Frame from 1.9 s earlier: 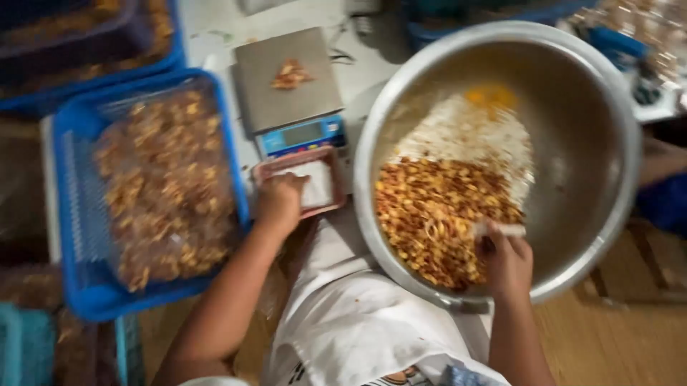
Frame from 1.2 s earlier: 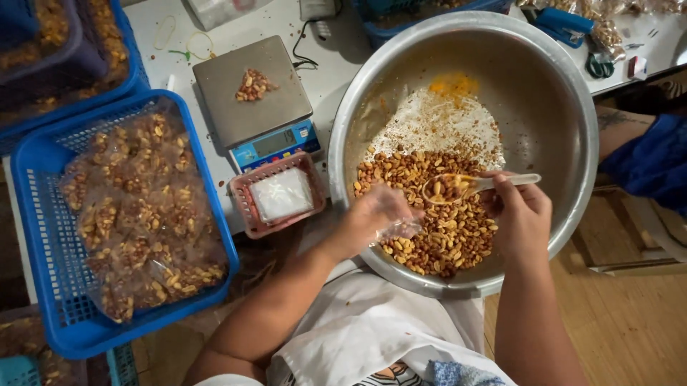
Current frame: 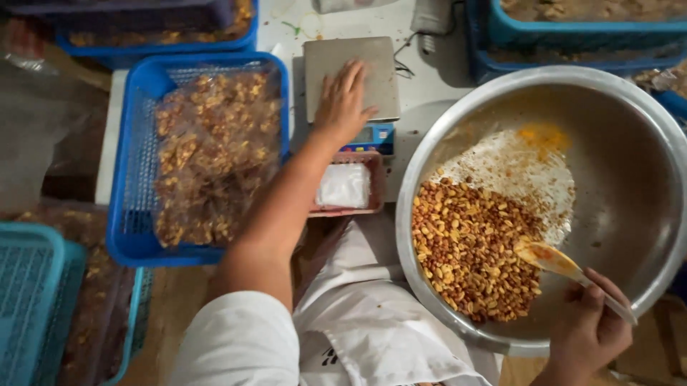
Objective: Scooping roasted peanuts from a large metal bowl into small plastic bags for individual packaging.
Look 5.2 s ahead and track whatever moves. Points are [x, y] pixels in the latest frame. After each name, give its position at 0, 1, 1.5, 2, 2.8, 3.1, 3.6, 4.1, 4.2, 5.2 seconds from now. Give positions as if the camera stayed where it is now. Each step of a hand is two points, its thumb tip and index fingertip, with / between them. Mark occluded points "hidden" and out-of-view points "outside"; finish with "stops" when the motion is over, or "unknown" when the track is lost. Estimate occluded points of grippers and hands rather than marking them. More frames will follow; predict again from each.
plastic spoon: [571, 272] [535, 280] [513, 250] [526, 239] [536, 234] [582, 238] [568, 267] [559, 267] [560, 268] [488, 257]
small clear peanut bag: [417, 179] [342, 97] [342, 97] [342, 97] [342, 97] [342, 97] [370, 121] [407, 154] [425, 182] hidden
small clear peanut bag: hidden hidden hidden hidden [477, 236] [480, 217] [357, 77] [352, 72] stops
left hand: [376, 107]/[366, 66] [352, 196]/[346, 173] [353, 165]/[361, 167] [337, 202]/[342, 189] [482, 257]/[487, 242] [478, 223]/[490, 218] [378, 98]/[360, 69] [400, 138]/[413, 148] [425, 165]/[427, 154] [357, 113]/[368, 98]
right hand: [599, 283]/[591, 274] [549, 282]/[543, 278] [530, 248]/[519, 256] [553, 240]/[540, 234] [566, 250]/[553, 247] [606, 269]/[600, 253] [593, 283]/[587, 272] [586, 282]/[580, 273] [587, 282]/[579, 274] [506, 260]/[496, 255]

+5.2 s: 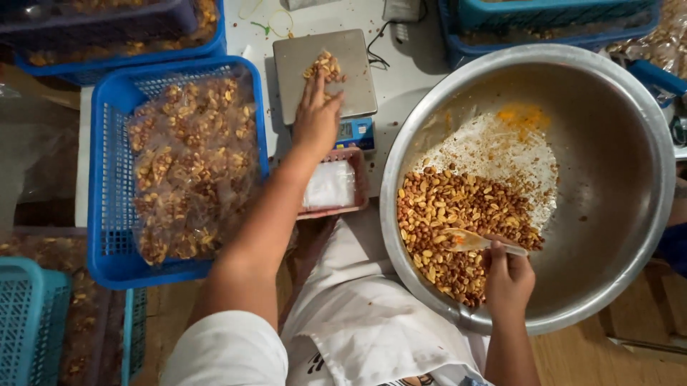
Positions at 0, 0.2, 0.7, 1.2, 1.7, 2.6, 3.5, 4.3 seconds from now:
plastic spoon: [480, 242] [487, 244] [510, 250] [513, 255] [514, 256] [508, 249] [480, 245] [521, 229]
small clear peanut bag: [325, 69] [362, 115] [441, 217] [447, 244] [402, 138] hidden hidden hidden
left hand: [336, 110]/[346, 93] [368, 92]/[346, 57] [432, 186]/[433, 185] [445, 232]/[465, 217] [396, 127]/[401, 123] [171, 170]/[168, 165] [330, 196]/[325, 174] [462, 255]/[462, 238]
right hand: [497, 244]/[488, 239] [504, 248]/[493, 241] [528, 252]/[516, 245] [534, 258]/[522, 251] [539, 258]/[528, 252] [528, 249]/[522, 242] [497, 242]/[485, 255] [533, 238]/[520, 231]

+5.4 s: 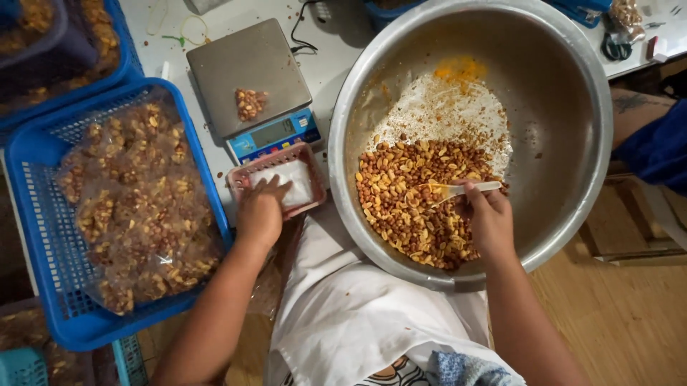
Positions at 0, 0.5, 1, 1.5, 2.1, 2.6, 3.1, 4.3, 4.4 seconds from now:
plastic spoon: [451, 192] [458, 190] [474, 177] [489, 171] [466, 215] [492, 190] [502, 187] hidden hidden
small clear peanut bag: [250, 104] [250, 104] [250, 104] [250, 104] [274, 109] [298, 115] [419, 211] hidden hidden
small clear peanut bag: hidden [294, 181] [405, 212] [420, 191] [324, 134] [232, 81] [232, 81] [244, 90] [248, 123]
left hand: [297, 211]/[289, 186] [291, 153]/[307, 154] [414, 210]/[409, 206] [426, 211]/[429, 187] [254, 64]/[261, 63] [271, 109]/[287, 104] [422, 234]/[434, 197] [267, 103]/[273, 84] [262, 111]/[260, 96]
right hand: [469, 185]/[458, 187] [481, 185]/[468, 183] [492, 170]/[479, 168] [516, 187]/[498, 179] [481, 212]/[472, 209] [515, 189]/[502, 185] [529, 181]/[514, 178] unknown

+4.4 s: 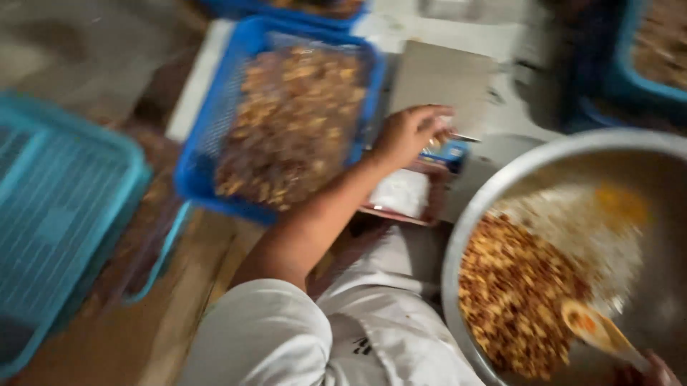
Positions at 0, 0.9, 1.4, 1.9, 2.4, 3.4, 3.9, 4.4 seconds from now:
plastic spoon: hidden [565, 358] [542, 313] [592, 315] [550, 312] [516, 330] [558, 310] [554, 299]
small clear peanut bag: hidden hidden [412, 173] [518, 265] [518, 280] [451, 159] [426, 113] [426, 113]
left hand: [438, 124]/[445, 112] [393, 191]/[398, 188] [413, 172]/[417, 175] [523, 276]/[516, 267] [518, 295]/[519, 286] [462, 123]/[466, 119] [389, 202]/[403, 195] [439, 161]/[433, 157]

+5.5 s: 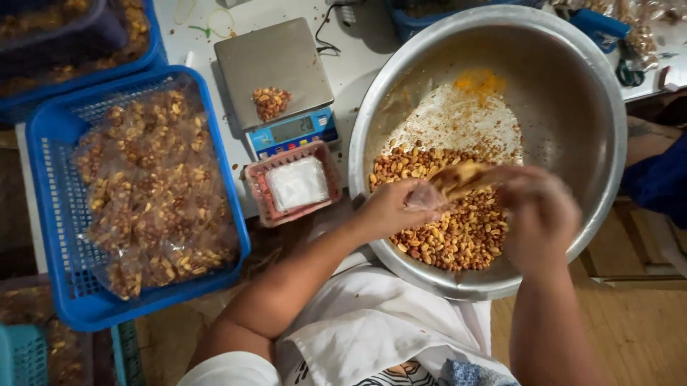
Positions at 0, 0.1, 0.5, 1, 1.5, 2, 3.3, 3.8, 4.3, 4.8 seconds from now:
plastic spoon: [483, 178] [481, 184] [545, 203] [532, 214] [524, 215] [499, 219] [473, 235] [473, 233] [474, 234] [467, 225]
small clear peanut bag: [270, 103] [270, 103] [270, 103] [324, 142] [384, 186] [406, 215] [249, 92] [249, 92] [249, 92] [271, 85]
small clear peanut bag: [425, 197] [429, 198] [346, 94] [260, 71] [260, 71] [260, 71] [408, 184] [419, 213] [289, 58] [253, 59]
left hand: [435, 218]/[434, 200] [431, 217]/[437, 194] [356, 100]/[363, 88] [285, 116]/[286, 114] [381, 172]/[381, 168] [405, 192]/[411, 193] [401, 167]/[400, 169] [414, 178]/[436, 195] [284, 48]/[294, 44] [255, 68]/[262, 68]
right hand: [520, 184]/[506, 195] [503, 194]/[487, 187] [570, 213]/[562, 203] [559, 218]/[549, 210] [551, 219]/[541, 212] [513, 229]/[507, 219] [489, 234]/[481, 229] [489, 233]/[479, 229] [491, 235]/[482, 229] [486, 222]/[473, 218]

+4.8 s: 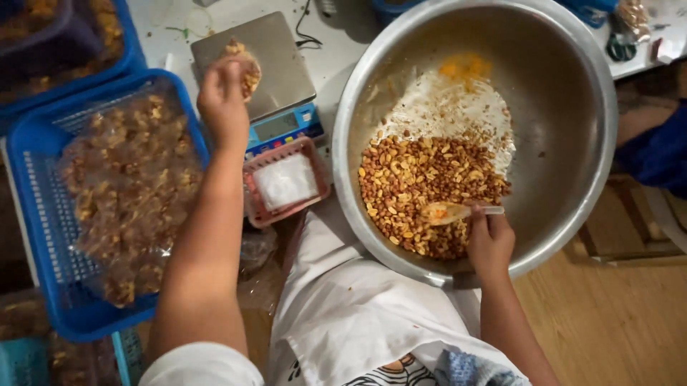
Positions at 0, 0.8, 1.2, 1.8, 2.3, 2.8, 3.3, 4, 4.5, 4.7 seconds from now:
plastic spoon: [462, 212] [513, 188] [503, 206] [487, 206] [512, 204] [439, 209] [464, 185] [513, 157] [434, 213] [445, 199]
small clear peanut bag: [249, 81] [414, 210] hidden hidden hidden hidden hidden hidden hidden hidden
small clear peanut bag: hidden hidden hidden hidden hidden hidden [367, 197] [426, 183] [308, 119] [262, 95]
left hand: [233, 65]/[240, 65] [421, 212]/[430, 208] [249, 108]/[252, 105] [214, 210]/[184, 205] [260, 209]/[256, 194] [289, 194]/[288, 174] [368, 190]/[368, 196] [433, 205]/[438, 177] [281, 90]/[282, 88] [306, 130]/[294, 105]
right hand: [480, 208]/[467, 205] [541, 185]/[529, 179] [527, 203]/[516, 199] [509, 202]/[498, 198] [535, 208]/[526, 196] [450, 202]/[444, 215] [485, 183]/[475, 177] [522, 172]/[514, 162] [447, 212]/[436, 216] [462, 197]/[450, 196]

